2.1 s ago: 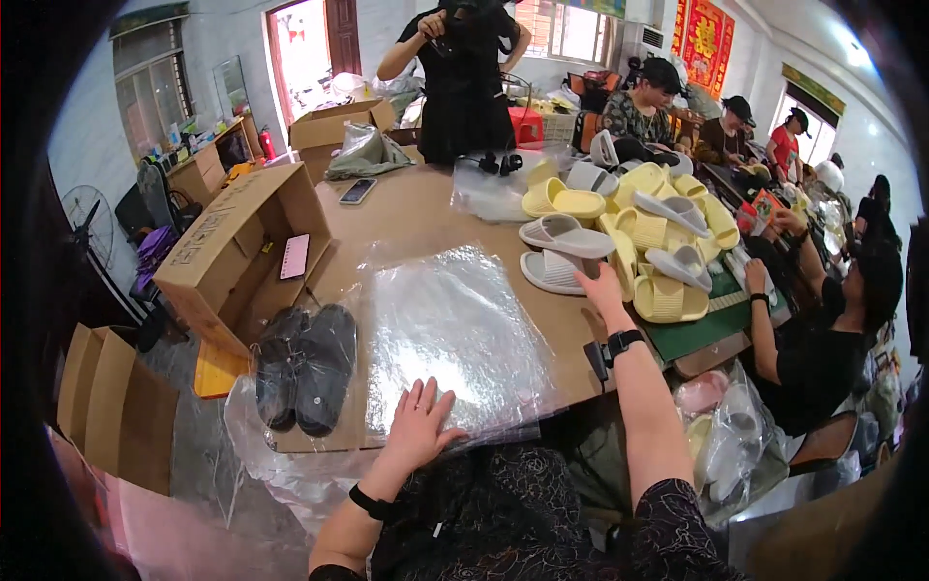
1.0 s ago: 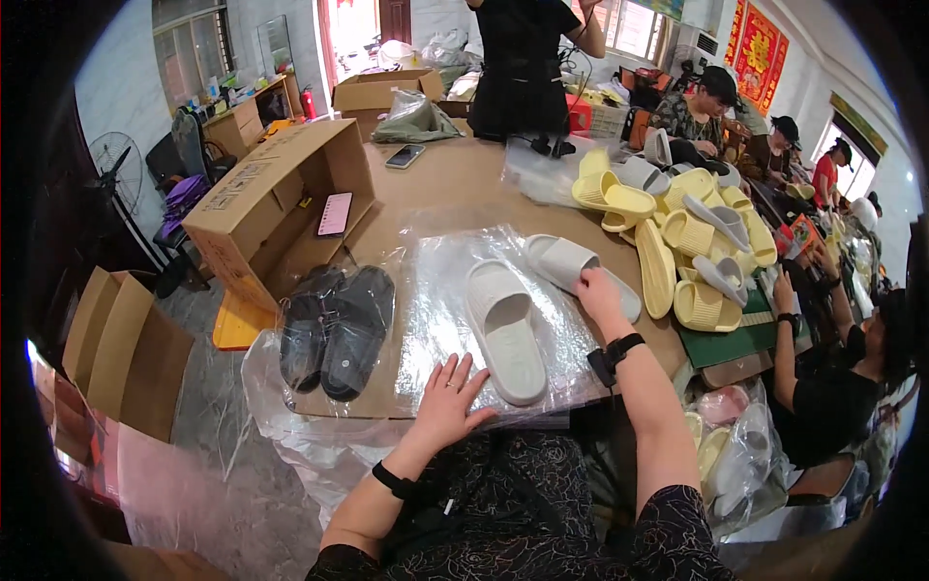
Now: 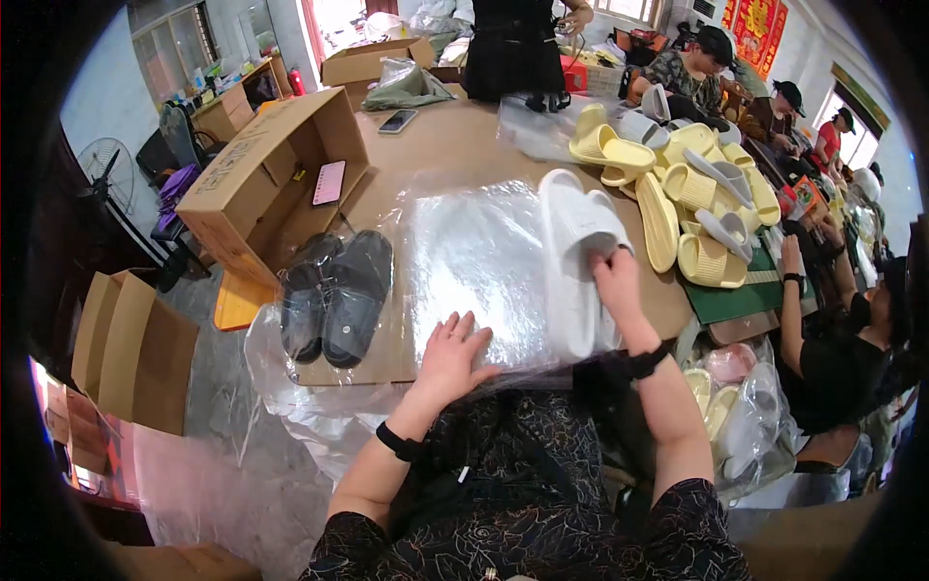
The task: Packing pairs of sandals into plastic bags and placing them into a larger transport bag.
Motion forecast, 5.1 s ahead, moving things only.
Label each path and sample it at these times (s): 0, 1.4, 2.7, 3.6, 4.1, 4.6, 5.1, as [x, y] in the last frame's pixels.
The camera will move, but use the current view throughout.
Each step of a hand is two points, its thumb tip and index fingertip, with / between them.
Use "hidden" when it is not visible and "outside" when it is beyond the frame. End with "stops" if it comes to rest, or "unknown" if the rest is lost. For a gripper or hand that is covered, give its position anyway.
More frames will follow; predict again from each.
light grey sandal: [570, 264] [569, 429] [476, 303] [729, 396] stops
light grey sandal: [610, 254] [605, 363] [545, 273] [762, 425] [751, 437] [738, 449] [738, 449]
bagged pair of black sandals: [335, 296] [335, 296] [339, 293] [345, 277] [758, 365] [783, 386] [764, 395]
clear plastic bag: [479, 273] [494, 279] [486, 259] [761, 398] [743, 409] [725, 419] [725, 419]
left hand: [500, 369]/[491, 329] [509, 321]/[507, 319] [316, 325]/[283, 322] [301, 313]/[309, 298] [736, 331]/[738, 336] [537, 319]/[542, 264] [471, 311]/[497, 266]
right hand: [595, 259]/[600, 261] [605, 414]/[602, 385] [506, 301]/[513, 290] [736, 415]/[747, 417] [787, 416]/[836, 380] [762, 428]/[792, 393] [788, 489]/[783, 507]

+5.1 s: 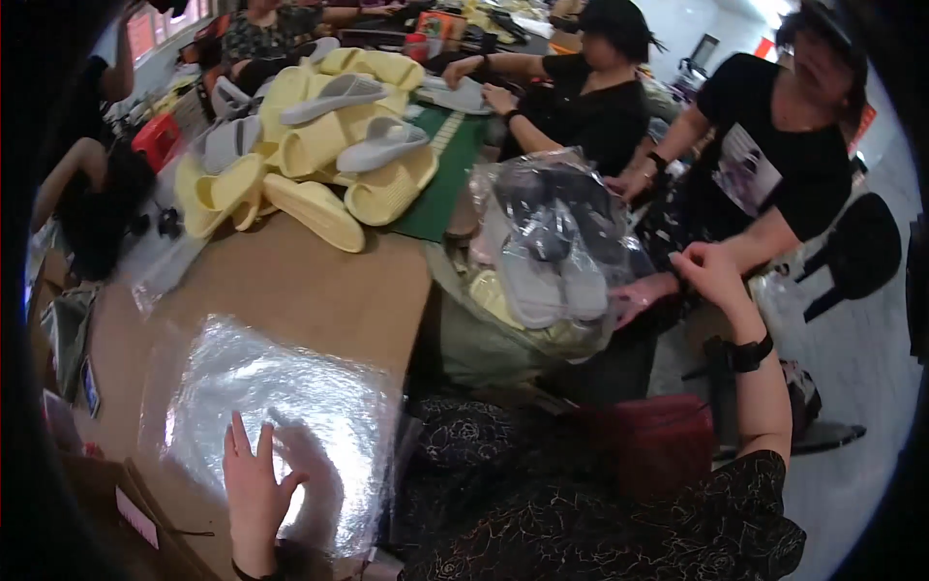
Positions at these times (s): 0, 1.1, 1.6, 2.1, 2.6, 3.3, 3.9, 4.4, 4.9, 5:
stack of clear plastic bags: [276, 436] [276, 436] [276, 436] [276, 436] [276, 436] [276, 436] [276, 436] [278, 425] [290, 432] [307, 438]
black padded chair: [610, 378] [610, 378] [610, 364] [591, 358] [598, 384] [642, 452] [714, 385] hidden hidden hidden
left hand: [309, 484]/[270, 434] [491, 357]/[505, 317] [589, 393]/[588, 363] [582, 396]/[585, 381] [590, 391]/[593, 377] [638, 401]/[640, 401] [582, 421]/[580, 395] [385, 485]/[338, 453] [335, 514]/[277, 525] [331, 509]/[273, 521]
right hand: [671, 265]/[680, 274] [551, 386]/[556, 383] [636, 382]/[636, 377] [628, 415]/[625, 428] [616, 456]/[609, 468] [645, 493]/[640, 503] [803, 269]/[788, 251] [146, 211]/[117, 205] [357, 401]/[333, 342] [365, 415]/[338, 357]

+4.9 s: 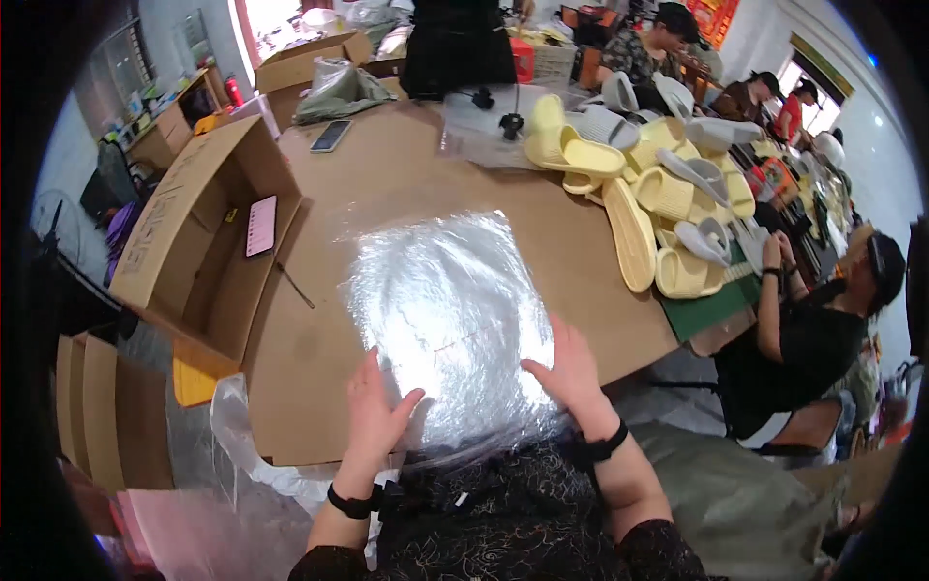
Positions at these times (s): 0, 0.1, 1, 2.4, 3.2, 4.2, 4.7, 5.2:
stack of clear plastic bags: [453, 327] [459, 343] [454, 350] [465, 344] [470, 341] [470, 344] [482, 347] [448, 320]
clear plastic bag: hidden [448, 325] [448, 325] [457, 316] [472, 156] hidden hidden hidden
left hand: [418, 397]/[371, 353] [420, 392]/[374, 349] [413, 400]/[374, 357] [408, 396]/[371, 358] [416, 395]/[374, 358] [404, 355]/[385, 334] [424, 345]/[409, 321] [379, 337]/[362, 306]
right hand: [526, 363]/[557, 315] [524, 376]/[552, 326] [503, 173]/[505, 179] [525, 240]/[531, 237] [544, 150]/[541, 152] [532, 325]/[543, 308] [541, 317]/[543, 305] [516, 300]/[539, 260]

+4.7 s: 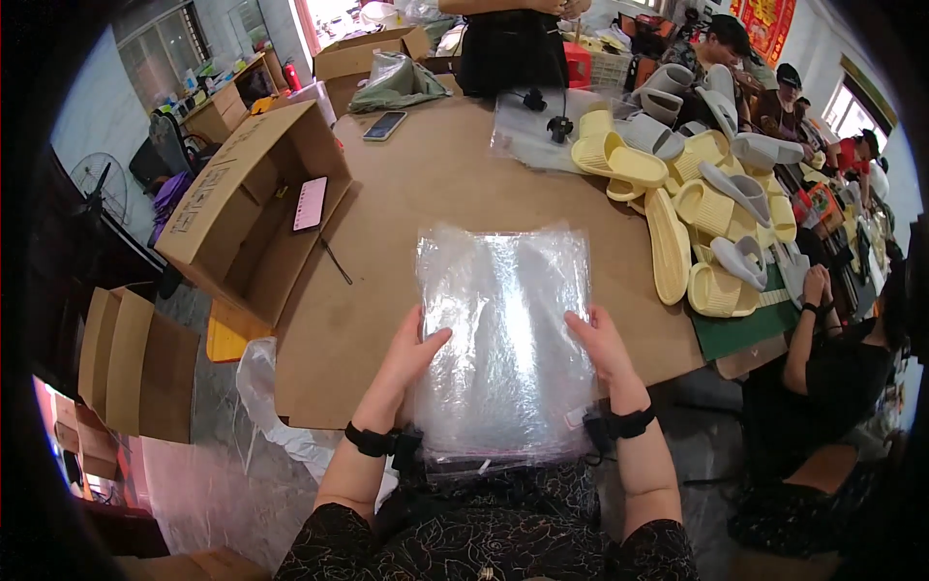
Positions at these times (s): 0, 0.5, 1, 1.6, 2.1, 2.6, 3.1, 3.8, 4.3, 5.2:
stack of clear plastic bags: [505, 341] [475, 312] [485, 324] stops
yellow sandal: [668, 245] [668, 245] [668, 245] [668, 245] [668, 245] [668, 245] [668, 245] [663, 244] [660, 178] [501, 288]
yellow sandal: [714, 212] [714, 212] [714, 212] [714, 212] [714, 212] [714, 212] [714, 212] [714, 212] [714, 212] [455, 314]
left hand: [448, 332]/[438, 308] [407, 320]/[394, 289] [410, 326]/[386, 298] [405, 365]/[383, 340] [408, 371]/[391, 345] [447, 377]/[443, 346] [445, 386]/[442, 357] [445, 381]/[441, 353] [444, 380]/[440, 353] [452, 381]/[447, 348]
right hand: [566, 318]/[571, 308] [543, 299]/[570, 262] [558, 314]/[581, 281] [565, 378]/[589, 349] [556, 367]/[576, 340] [562, 353]/[577, 339] [564, 346]/[569, 345] [658, 291]/[671, 294] [645, 254]/[652, 257] [533, 333]/[520, 322]

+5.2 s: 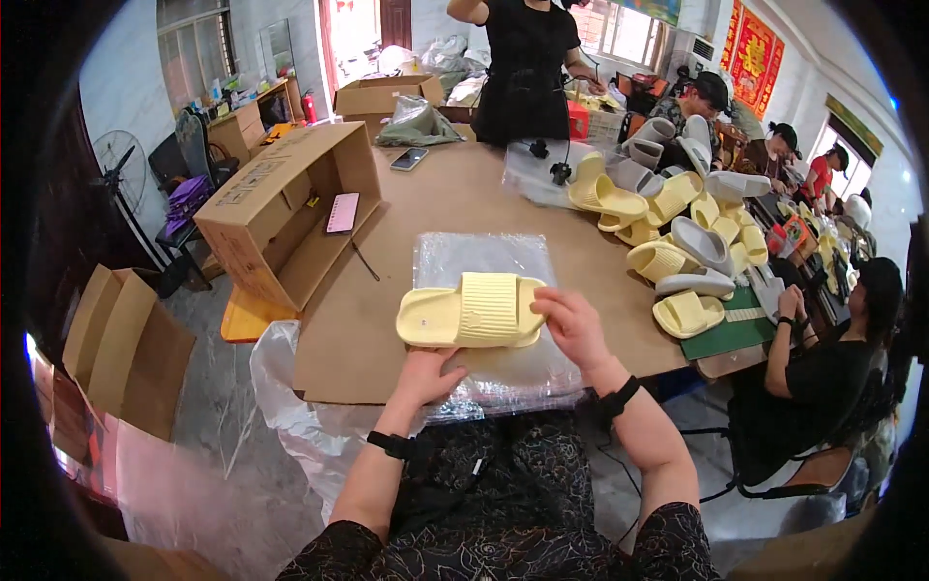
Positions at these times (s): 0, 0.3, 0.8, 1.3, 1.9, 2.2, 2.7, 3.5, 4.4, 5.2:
yellow sandal: [517, 287] [473, 315] [473, 315] [473, 315] [496, 325] [569, 285] [534, 293] [521, 268] [509, 260] [481, 322]
yellow sandal: [473, 312] [503, 246] [484, 261] [504, 256] [501, 255] [501, 255] [501, 255] [575, 321] [557, 329] [546, 327]
left hand: [466, 371]/[463, 343] [471, 371]/[466, 345] [469, 372]/[464, 346] [470, 371]/[465, 345] [468, 371]/[464, 344] [465, 372]/[460, 345] [467, 372]/[463, 345] [463, 370]/[462, 343] [491, 285]/[477, 269] [461, 380]/[450, 352]
right hand: [543, 321]/[534, 309] [556, 272]/[554, 266] [556, 254]/[539, 259] [521, 269]/[565, 247] [530, 295]/[523, 286] [612, 259]/[598, 247] [521, 260]/[518, 244] [600, 318]/[613, 295] [583, 325]/[591, 298] [505, 326]/[531, 321]

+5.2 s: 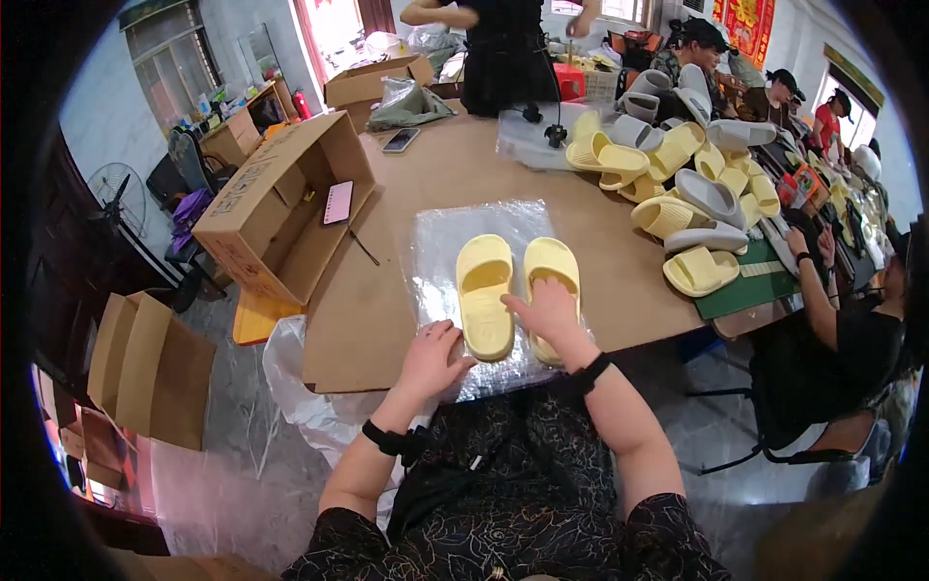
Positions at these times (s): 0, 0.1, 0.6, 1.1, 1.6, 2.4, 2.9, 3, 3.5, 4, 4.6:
yellow sandal: [485, 296] [487, 297] [583, 272] [596, 347] [609, 355] [542, 402] [529, 367] [516, 370] [510, 374] [497, 344] [498, 339]
yellow sandal: [552, 295] [549, 295] [623, 286] [640, 322] [652, 339] [593, 370] [579, 341] [567, 345] [555, 343] [552, 333] [552, 325]
clear plastic bag: hidden hidden [491, 291] [492, 294] [494, 293] [491, 289] [490, 283] [490, 285] [486, 288] [486, 287] [509, 304]
left hand: [468, 357]/[456, 330] [471, 364]/[459, 335] [488, 370]/[488, 340] [481, 320]/[481, 322] [491, 347]/[486, 337] [500, 332]/[496, 327] [506, 345]/[515, 330] [505, 345]/[515, 327] [494, 334]/[495, 326] [484, 344]/[470, 316] [482, 375]/[469, 318]
right hand: [509, 298]/[536, 290] [496, 292]/[531, 281] [604, 267]/[613, 281] [625, 345]/[630, 337] [633, 350]/[641, 353] [565, 395]/[582, 393] [542, 355]/[558, 357] [537, 349]/[554, 351] [528, 351]/[545, 350] [522, 331]/[540, 335] [522, 327]/[539, 329]

